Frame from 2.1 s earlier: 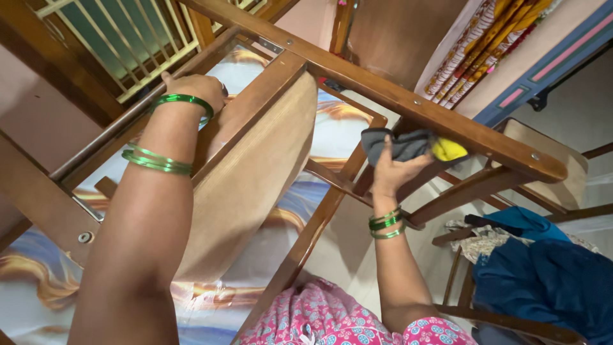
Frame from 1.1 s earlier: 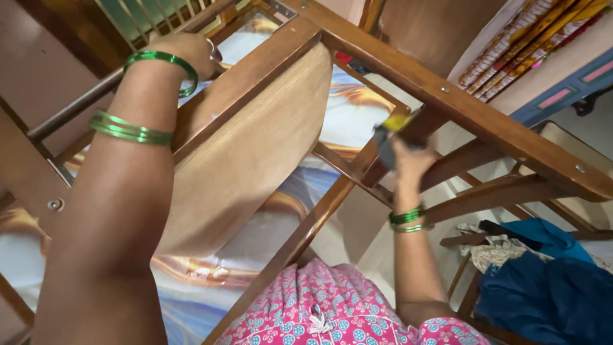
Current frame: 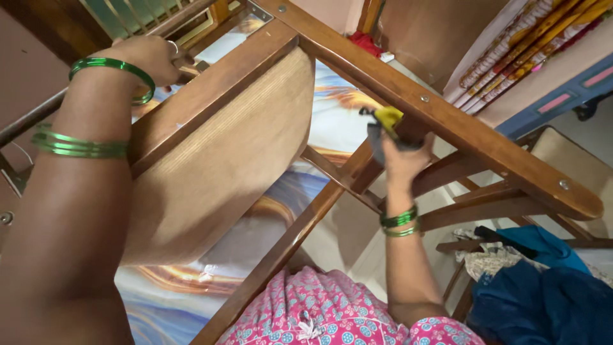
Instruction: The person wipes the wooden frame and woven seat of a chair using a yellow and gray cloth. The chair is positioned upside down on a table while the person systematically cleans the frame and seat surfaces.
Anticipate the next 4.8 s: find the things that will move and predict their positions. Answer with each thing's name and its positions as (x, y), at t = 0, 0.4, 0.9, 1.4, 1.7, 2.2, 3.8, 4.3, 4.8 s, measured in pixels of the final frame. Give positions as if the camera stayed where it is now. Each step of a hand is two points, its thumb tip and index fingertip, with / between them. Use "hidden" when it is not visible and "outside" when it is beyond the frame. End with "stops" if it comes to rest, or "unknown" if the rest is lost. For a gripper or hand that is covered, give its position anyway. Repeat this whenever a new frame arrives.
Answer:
yellow and gray cloth: (387, 130) (353, 180) (419, 114) (362, 156) (355, 166) (380, 125) (285, 185) (287, 185) (281, 169)
wooden chair with woven seat: (263, 134) (266, 135) (262, 133) (260, 124) (259, 126) (261, 122) hidden hidden hidden
left hand: (173, 74)/(190, 62) (177, 69)/(178, 67) (167, 67)/(184, 62) (170, 57)/(164, 55) (178, 68)/(174, 61) (174, 52)/(177, 62) unknown
right hand: (384, 131)/(417, 120) (352, 178)/(368, 167) (398, 100)/(443, 108) (358, 154)/(388, 148) (351, 163)/(373, 156) (375, 125)/(419, 118) (275, 207)/(265, 190) (288, 194)/(292, 178) (277, 181)/(293, 169)

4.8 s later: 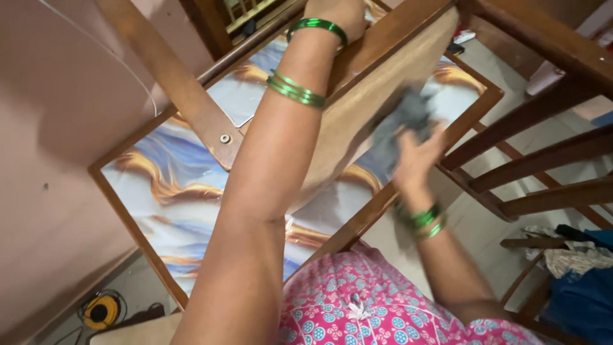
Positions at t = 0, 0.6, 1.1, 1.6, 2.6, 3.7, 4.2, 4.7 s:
yellow and gray cloth: (404, 125) (335, 183) (389, 111) (433, 49) (449, 40) (424, 72) (413, 89) (328, 161)
wooden chair with woven seat: hidden (399, 95) (394, 91) (396, 95) (393, 91) (386, 102) (374, 108) (388, 96)
right hand: (398, 136)/(416, 126) (328, 193)/(327, 184) (370, 128)/(385, 110) (426, 78)/(431, 46) (440, 75)/(460, 30) (430, 101)/(436, 32) (416, 106)/(433, 45) (330, 190)/(331, 122)

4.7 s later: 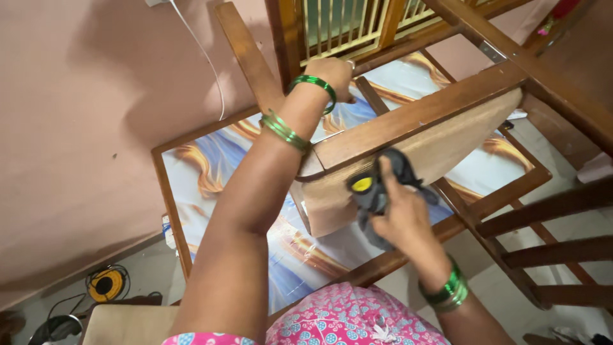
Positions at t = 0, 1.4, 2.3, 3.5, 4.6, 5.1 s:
yellow and gray cloth: (378, 189) (382, 180) (476, 134) (612, 77) (583, 95) outside
left hand: (353, 103)/(344, 79) (339, 102)/(326, 81) (339, 100)/(323, 82) (337, 102)/(319, 88) (339, 106)/(320, 91) (332, 102)/(314, 83)
right hand: (374, 215)/(388, 155) (390, 203)/(386, 156) (470, 146)/(499, 99) (581, 86)/outside (498, 92)/(545, 67) outside

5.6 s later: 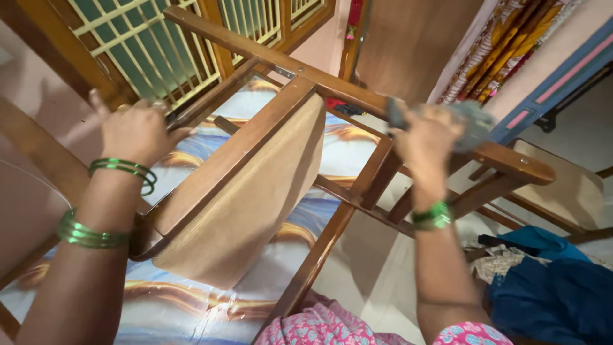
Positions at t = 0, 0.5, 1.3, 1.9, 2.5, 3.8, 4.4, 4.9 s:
yellow and gray cloth: (448, 121) (423, 99) (396, 94) (522, 147) (525, 184) (479, 224) (500, 205) (485, 186)
wooden chair with woven seat: (285, 163) (285, 154) (285, 156) (286, 158) (295, 157) (299, 155) (274, 155) (295, 150)
left hand: (195, 133)/(165, 111) (292, 143)/(293, 97) (294, 139)/(281, 83) (294, 125)/(270, 94) (288, 127)/(261, 92) (275, 125)/(255, 95) (251, 118)/(238, 111) (278, 122)/(254, 87)
right hand: (391, 131)/(401, 103) (383, 122)/(386, 92) (343, 110)/(348, 75) (461, 160)/(482, 136) (491, 177)/(537, 174) (491, 209)/(489, 205) (544, 208)/(534, 194) (499, 183)/(511, 170)

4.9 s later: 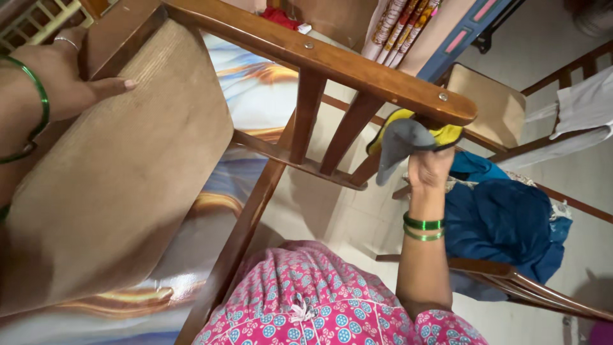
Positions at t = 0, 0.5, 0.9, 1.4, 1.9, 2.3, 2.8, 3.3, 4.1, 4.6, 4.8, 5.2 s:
yellow and gray cloth: (407, 141) (372, 177) (393, 207) (403, 171) (375, 156) (399, 167) (391, 168) (367, 155) (382, 144) (340, 187) (347, 175) (366, 147)
wooden chair with woven seat: (172, 125) (174, 127) (173, 128) (171, 123) (171, 123) (171, 123) (172, 128) (174, 124) (171, 125) (163, 131) (155, 135) (150, 138)
left hand: (129, 91)/(79, 39) (134, 93)/(87, 35) (133, 98)/(79, 49) (127, 96)/(73, 38) (130, 94)/(77, 43) (128, 96)/(73, 42) (130, 101)/(73, 48) (126, 97)/(71, 45) (125, 100)/(64, 42) (122, 96)/(73, 35) (120, 95)/(65, 40) (128, 106)/(70, 25)
right hand: (420, 137)/(433, 120) (356, 174)/(359, 171) (399, 203)/(403, 195) (429, 166)/(441, 128) (383, 155)/(403, 126) (413, 172)/(416, 141) (412, 173)/(415, 152) (374, 151)/(397, 133) (401, 123)/(445, 108) (343, 181)/(358, 173) (355, 158)/(378, 152) (391, 125)/(427, 109)

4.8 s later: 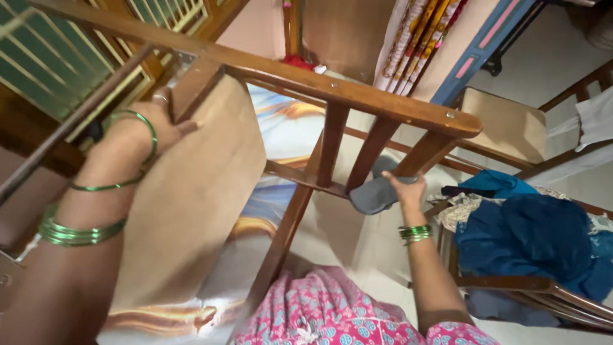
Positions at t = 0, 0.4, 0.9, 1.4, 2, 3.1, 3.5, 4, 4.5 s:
yellow and gray cloth: (378, 190) (397, 161) (375, 210) (414, 171) (434, 187) (442, 182) (413, 176) (410, 160) (381, 192)
left hand: (198, 127)/(161, 90) (205, 135)/(167, 78) (214, 116)/(176, 77) (213, 118)/(175, 79) (216, 116)/(178, 79) (213, 114)/(176, 77) (213, 112)/(176, 76) (212, 113)/(176, 78) (207, 112)/(173, 88)
right hand: (386, 173)/(407, 167) (419, 139)/(450, 124) (377, 200)/(397, 195) (427, 178)/(464, 143) (428, 177)/(425, 171) (436, 181)/(446, 168) (443, 194)/(447, 167) (419, 158)/(436, 142) (392, 193)/(400, 183)

